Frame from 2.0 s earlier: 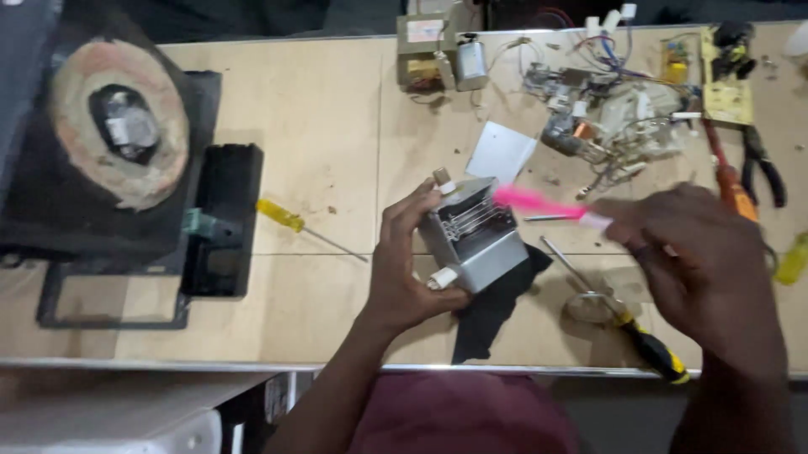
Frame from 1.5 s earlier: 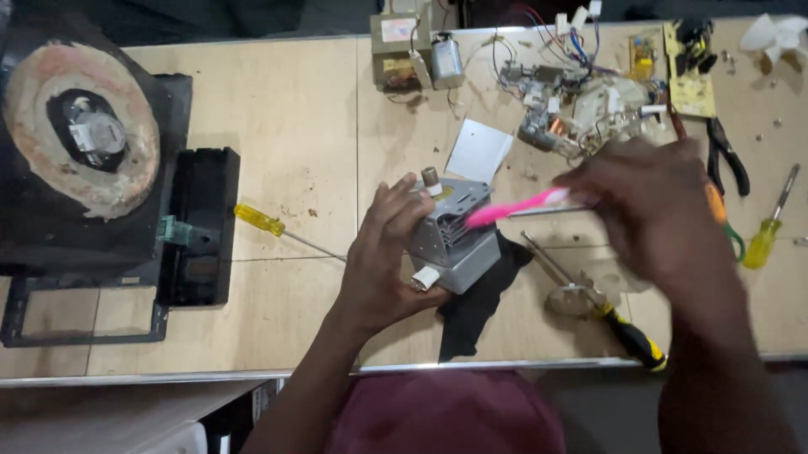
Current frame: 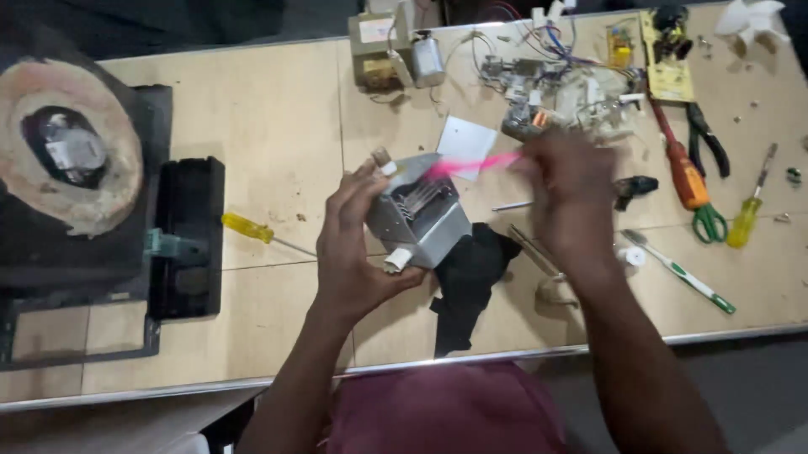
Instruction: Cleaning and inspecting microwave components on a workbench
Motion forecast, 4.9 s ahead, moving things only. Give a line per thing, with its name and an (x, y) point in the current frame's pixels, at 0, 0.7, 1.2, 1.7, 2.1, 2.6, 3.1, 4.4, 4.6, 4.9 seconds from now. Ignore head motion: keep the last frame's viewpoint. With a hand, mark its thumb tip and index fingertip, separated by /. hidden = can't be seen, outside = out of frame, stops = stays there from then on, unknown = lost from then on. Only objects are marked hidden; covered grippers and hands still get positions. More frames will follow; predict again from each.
silver metal magnetron: (422, 217) (444, 216) (419, 239) (405, 225) (393, 229) (388, 247) (400, 228) (432, 238) (422, 210) (409, 178)
pink toothbrush: (492, 161) (546, 222) (504, 208) (451, 260) (507, 245) (519, 162) (490, 195) (470, 194) (521, 168) (442, 222)
left hand: (429, 256)/(384, 180) (458, 289)/(394, 174) (419, 293)/(387, 183) (404, 283)/(372, 181) (370, 276)/(369, 171) (341, 272)/(409, 186) (379, 271)/(387, 173) (430, 272)/(370, 154) (425, 227)/(376, 159) (430, 204)/(372, 163)
right hand: (529, 158)/(533, 161) (458, 273)/(478, 200) (522, 220)/(528, 225) (491, 253)/(487, 260) (526, 244)/(525, 251) (543, 160)/(548, 173) (514, 171)/(519, 175) (534, 153)/(521, 170) (546, 157)/(554, 179) (478, 201)/(482, 207)

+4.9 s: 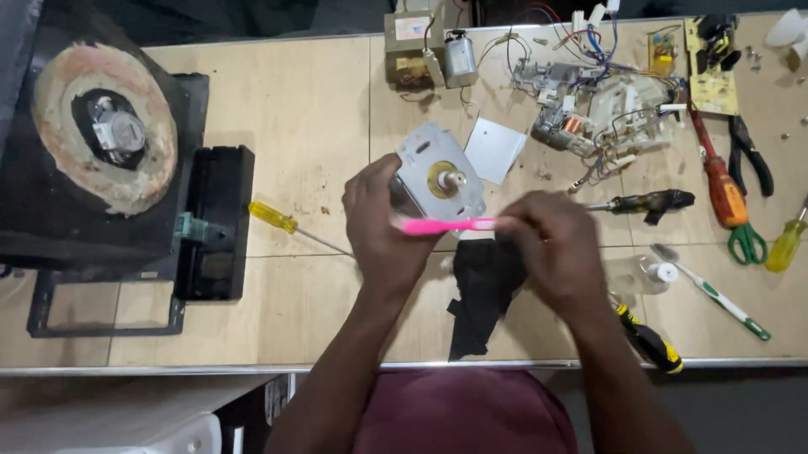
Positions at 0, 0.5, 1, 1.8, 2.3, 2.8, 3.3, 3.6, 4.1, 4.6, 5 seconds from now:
silver metal magnetron: (437, 180) (421, 186) (434, 191) (424, 218) (442, 240) (442, 218) (424, 228) (413, 215) (422, 208) (437, 211) (454, 211)
pink toothbrush: (467, 226) (500, 239) (485, 199) (515, 199) (492, 222) (475, 245) (496, 236) (490, 233) (487, 189) (502, 192) (561, 193)
left hand: (455, 207)/(401, 163) (439, 213)/(380, 164) (460, 200)/(406, 177) (379, 246)/(417, 206) (403, 258)/(436, 207) (405, 254)/(434, 203) (384, 255)/(424, 194) (383, 249)/(401, 185) (406, 190)/(413, 184) (402, 222)/(399, 174) (406, 217)/(416, 159)
right hand: (505, 207)/(508, 214) (553, 205)/(550, 217) (424, 265)/(476, 188) (565, 229)/(540, 202) (545, 265)/(508, 225) (541, 293)/(501, 252) (552, 268)/(523, 230) (543, 289)/(513, 277) (464, 264)/(488, 184) (531, 226)/(494, 222) (602, 179)/(584, 177)

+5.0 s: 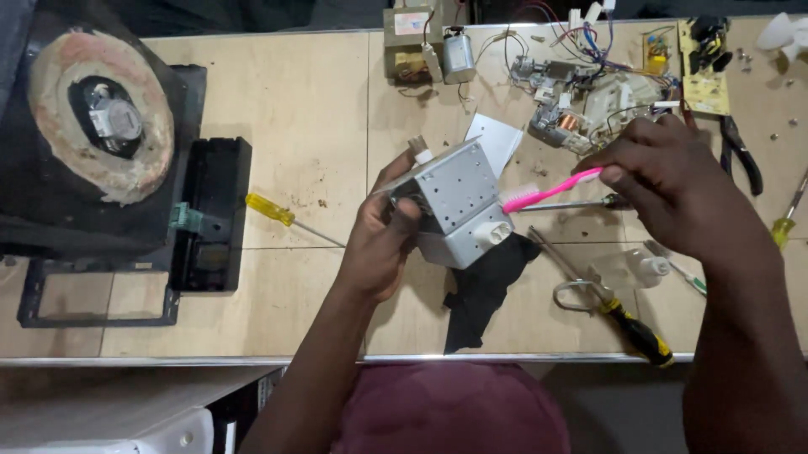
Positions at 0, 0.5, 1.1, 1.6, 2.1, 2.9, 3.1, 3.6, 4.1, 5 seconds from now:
silver metal magnetron: (454, 203) (467, 219) (473, 233) (443, 200) (441, 205) (427, 195) (419, 184) (401, 188) (364, 196) (431, 234)
pink toothbrush: (561, 188) (516, 218) (547, 204) (524, 251) (552, 234) (544, 234) (599, 205) (526, 230) (461, 331) (461, 331)
black cloth: (486, 284) (486, 284) (486, 284) (486, 284) (486, 284) (486, 284) (486, 284) (486, 284) (467, 262) (485, 208)
left hand: (408, 207)/(417, 152) (437, 214)/(441, 166) (444, 221)/(447, 178) (400, 213)/(403, 159) (374, 223)/(403, 155) (386, 236)/(381, 160) (412, 226)/(372, 167) (410, 230)/(337, 158) (333, 212)/(338, 169) (445, 260)/(390, 163)
right hand: (601, 174)/(583, 173) (575, 176)/(565, 166) (573, 185)/(594, 190) (558, 227)/(579, 232) (579, 219)/(599, 226) (575, 221)/(575, 250) (614, 215)/(607, 239) (555, 245)/(553, 234) (500, 262)/(515, 253) (533, 197)/(540, 173)

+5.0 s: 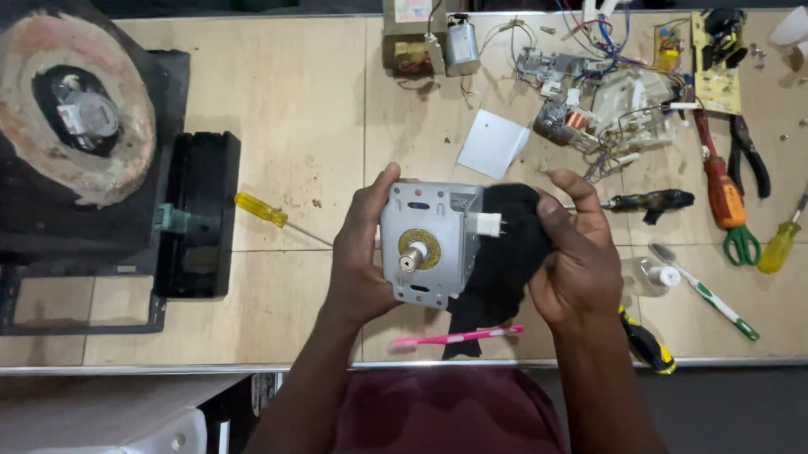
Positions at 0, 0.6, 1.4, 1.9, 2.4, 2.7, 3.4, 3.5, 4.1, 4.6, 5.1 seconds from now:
silver metal magnetron: (433, 242) (456, 262) (484, 272) (424, 239) (429, 247) (427, 225) (427, 231) (428, 227) (429, 239) (435, 224) (433, 210)
black cloth: (510, 246) (530, 281) (545, 325) (606, 267) (554, 304) (613, 280) (556, 290) (605, 283) (575, 300) (559, 299) (532, 279)
left hand: (447, 269)/(389, 165) (456, 285)/(443, 195) (480, 295)/(475, 235) (438, 269)/(372, 170) (450, 278)/(391, 182) (428, 252)/(385, 184) (424, 215)/(408, 200) (413, 209)/(409, 206) (420, 219)/(416, 217) (391, 183)/(442, 187) (395, 173)/(442, 172)
right hand: (540, 201)/(547, 175) (488, 231)/(491, 228) (503, 220)/(502, 232) (556, 229)/(557, 216) (481, 250)/(481, 246) (543, 244)/(532, 247) (496, 250)/(488, 237) (526, 230)/(520, 216) (489, 245)/(477, 242) (502, 233)/(493, 216) (485, 196)/(481, 182)

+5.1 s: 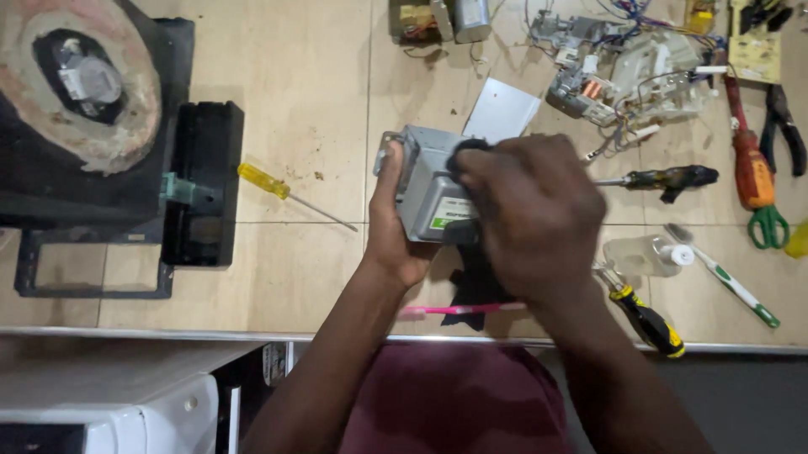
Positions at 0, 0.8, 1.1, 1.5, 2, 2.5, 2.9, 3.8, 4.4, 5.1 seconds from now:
silver metal magnetron: (429, 187) (434, 195) (430, 192) (408, 168) (413, 176) (422, 176) (423, 201) (462, 247) (465, 294) (450, 221)
black cloth: (477, 240) (505, 231) (527, 216) (463, 216) (467, 235) (475, 192) (511, 227) (518, 250) (523, 288) (494, 241)
left hand: (390, 146)/(441, 147) (377, 154)/(449, 147) (377, 152)/(451, 146) (346, 147)/(400, 127) (357, 156)/(414, 127) (361, 164)/(415, 136) (354, 176)/(409, 135) (443, 293)/(445, 136) (453, 319)/(462, 145) (453, 266)/(370, 113)
right hand: (475, 169)/(473, 155) (540, 167)/(527, 159) (592, 169)/(598, 156) (468, 227)/(466, 211) (480, 199)/(476, 196) (481, 220)/(460, 216) (551, 195)/(554, 192) (511, 208)/(501, 187) (471, 292)/(461, 282) (465, 277)/(464, 267)

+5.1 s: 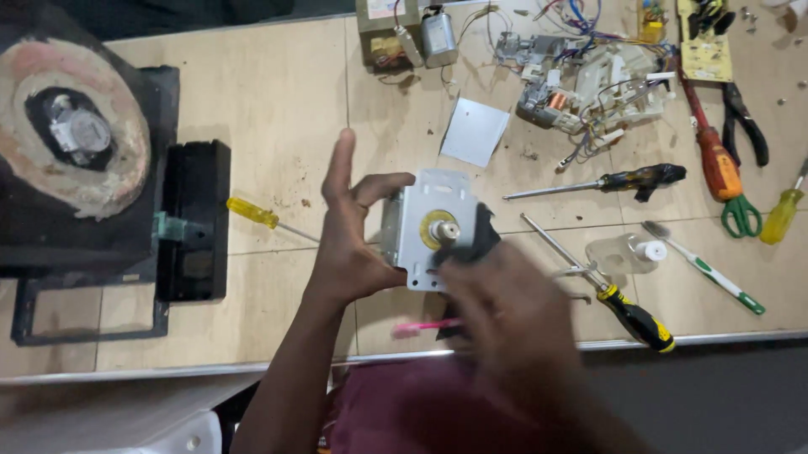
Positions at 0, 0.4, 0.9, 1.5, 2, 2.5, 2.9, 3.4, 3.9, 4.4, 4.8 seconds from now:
silver metal magnetron: (429, 231) (445, 214) (420, 216) (424, 224) (434, 236) (441, 291) (458, 289) (429, 222) (414, 205) (435, 231) (435, 249)
black cloth: (472, 246) (490, 248) (477, 276) (471, 239) (544, 235) (432, 236) (442, 228) (462, 248) (537, 269) (485, 216) (454, 224)
left hand: (436, 274)/(344, 136) (442, 254)/(366, 133) (430, 253)/(331, 135) (436, 262)/(347, 139) (437, 276)/(350, 141) (436, 314)/(411, 156) (453, 314)/(426, 157) (433, 261)/(347, 137) (345, 223)/(379, 139) (386, 216)/(419, 162) (395, 215)/(429, 181)
right hand: (447, 283)/(446, 274) (417, 296)/(413, 266) (491, 272)/(486, 252) (435, 308)/(434, 264) (604, 205)/(617, 173) (448, 278)/(443, 261) (449, 267)/(458, 265) (441, 301)/(437, 285) (592, 245)/(584, 233) (485, 203)/(444, 179) (451, 245)/(442, 242)

